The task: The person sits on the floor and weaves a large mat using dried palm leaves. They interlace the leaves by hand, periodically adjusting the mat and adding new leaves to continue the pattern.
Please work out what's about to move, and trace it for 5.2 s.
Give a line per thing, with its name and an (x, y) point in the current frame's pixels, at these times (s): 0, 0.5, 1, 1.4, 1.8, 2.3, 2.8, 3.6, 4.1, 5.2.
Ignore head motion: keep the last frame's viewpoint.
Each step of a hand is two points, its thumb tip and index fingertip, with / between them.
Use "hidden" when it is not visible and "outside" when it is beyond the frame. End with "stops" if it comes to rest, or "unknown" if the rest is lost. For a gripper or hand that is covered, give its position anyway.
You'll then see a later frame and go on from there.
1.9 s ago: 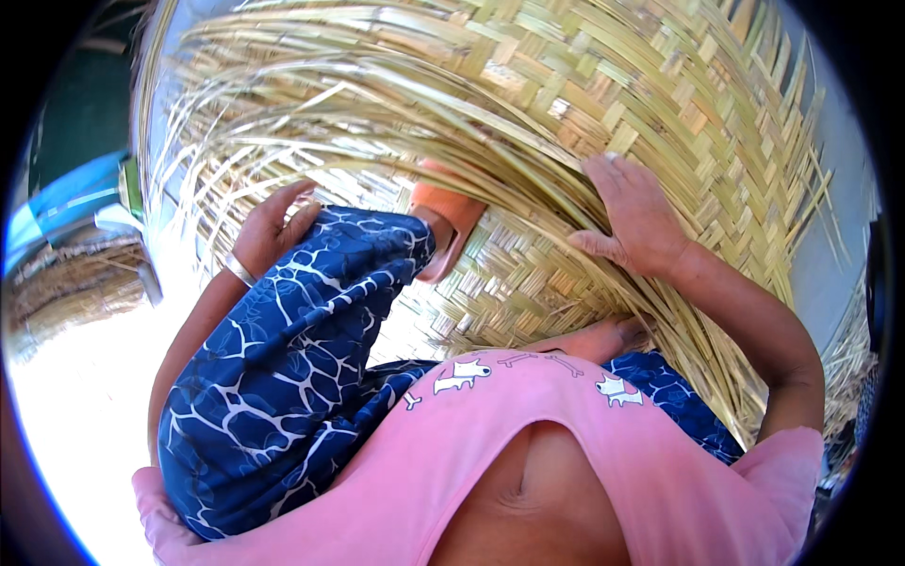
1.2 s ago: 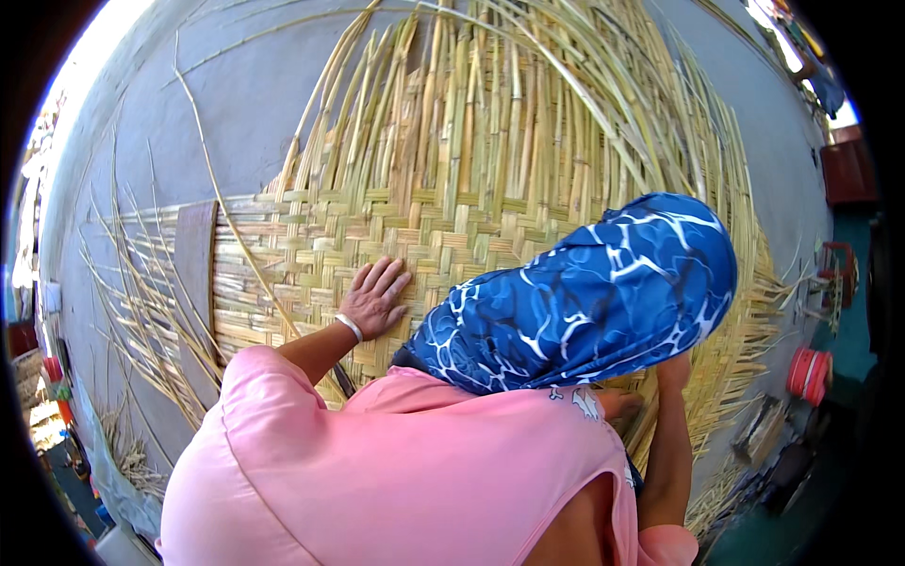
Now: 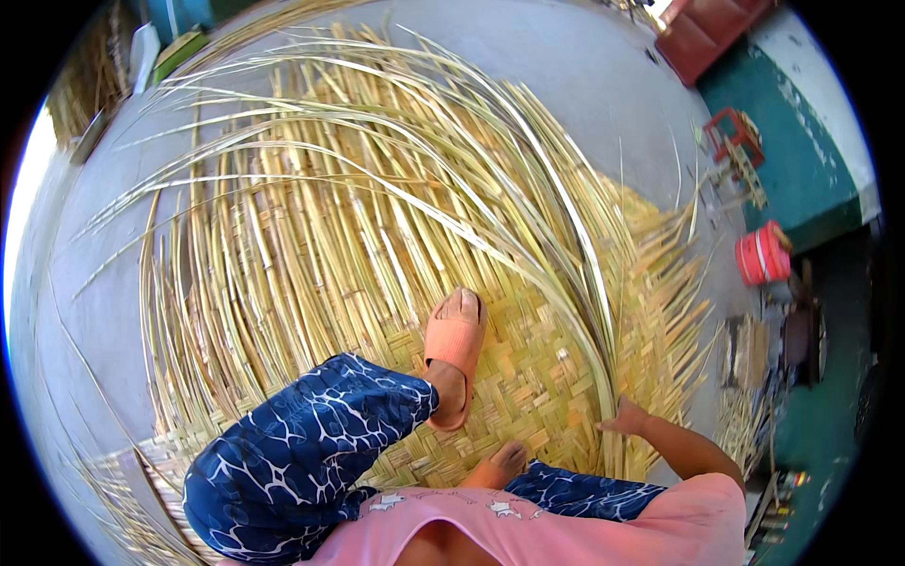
bundle of long pale green leaf strips: (523, 233) (507, 188) (283, 117) stops
single long yellow leaf strip: (113, 417) (113, 417) (113, 417) (113, 417) (113, 417) (113, 417) (113, 417) (113, 417) (224, 493) hidden
bundle of thin tan leaf strips: (140, 565) (140, 565) (140, 565) (140, 565) (140, 565) (140, 565) (140, 565) (140, 565) (140, 565) outside
left hand: (508, 404)/(504, 399) (492, 448)/(491, 445) (268, 384)/(275, 362) (412, 414)/(385, 383) (461, 365)/(440, 340) (420, 476)/(406, 444) (433, 540)/(421, 510) (231, 483)/(207, 473) (242, 533)/(242, 534) outside
right hand: (599, 428)/(619, 403) (591, 389)/(606, 376) (491, 415)/(495, 408) (496, 412)/(502, 407) (511, 417)/(519, 407) (496, 476)/(490, 452) (356, 536)/(336, 480) (398, 546)/(391, 517) (417, 527)/(416, 499) (445, 474)/(452, 442)

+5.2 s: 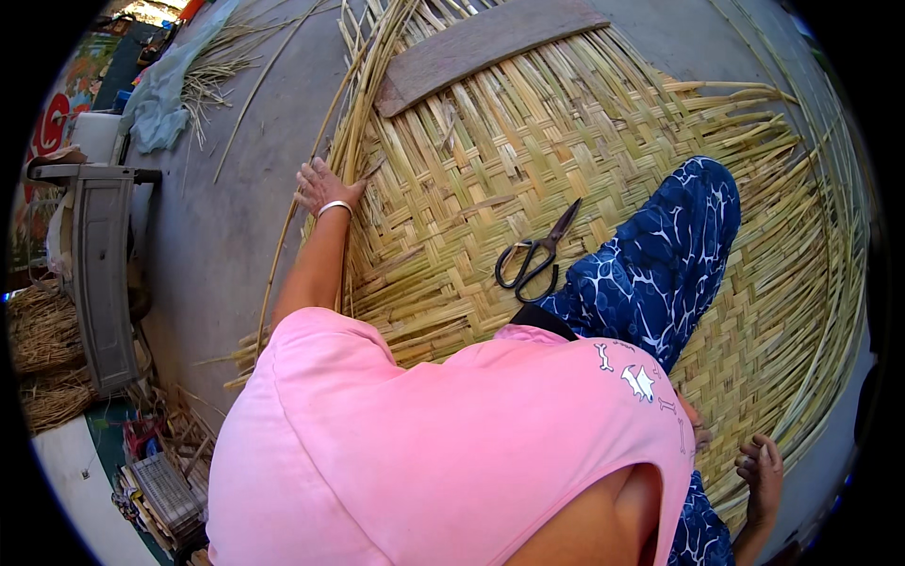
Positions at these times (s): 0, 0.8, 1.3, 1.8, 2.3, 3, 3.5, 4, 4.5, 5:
bundle of thin tan leaf strips: (349, 156) (337, 155) (350, 120) (257, 113) (322, 104) (416, 62) stops
flat wooden board: (484, 42) (484, 42) (484, 42) (484, 42) (484, 42) (484, 42) (493, 35) (482, 41) (471, 67) (380, 108)
left hand: (361, 183)/(314, 159) (346, 188)/(309, 165) (344, 184)/(332, 181) (264, 133)/(253, 144) (326, 141)/(313, 144) (457, 120)/(435, 82) (445, 72)/(411, 59) (433, 82)/(402, 54) (440, 80)/(425, 97) (370, 139)/(349, 161)
right hand: (766, 445)/(758, 437) (781, 457)/(772, 453) (783, 456)/(776, 449) (780, 465)/(772, 453) (779, 462)/(772, 450) (793, 452)/(784, 437) (792, 442)/(782, 433) (804, 425)/(795, 415) (799, 425)/(789, 415) (782, 452)/(771, 432)

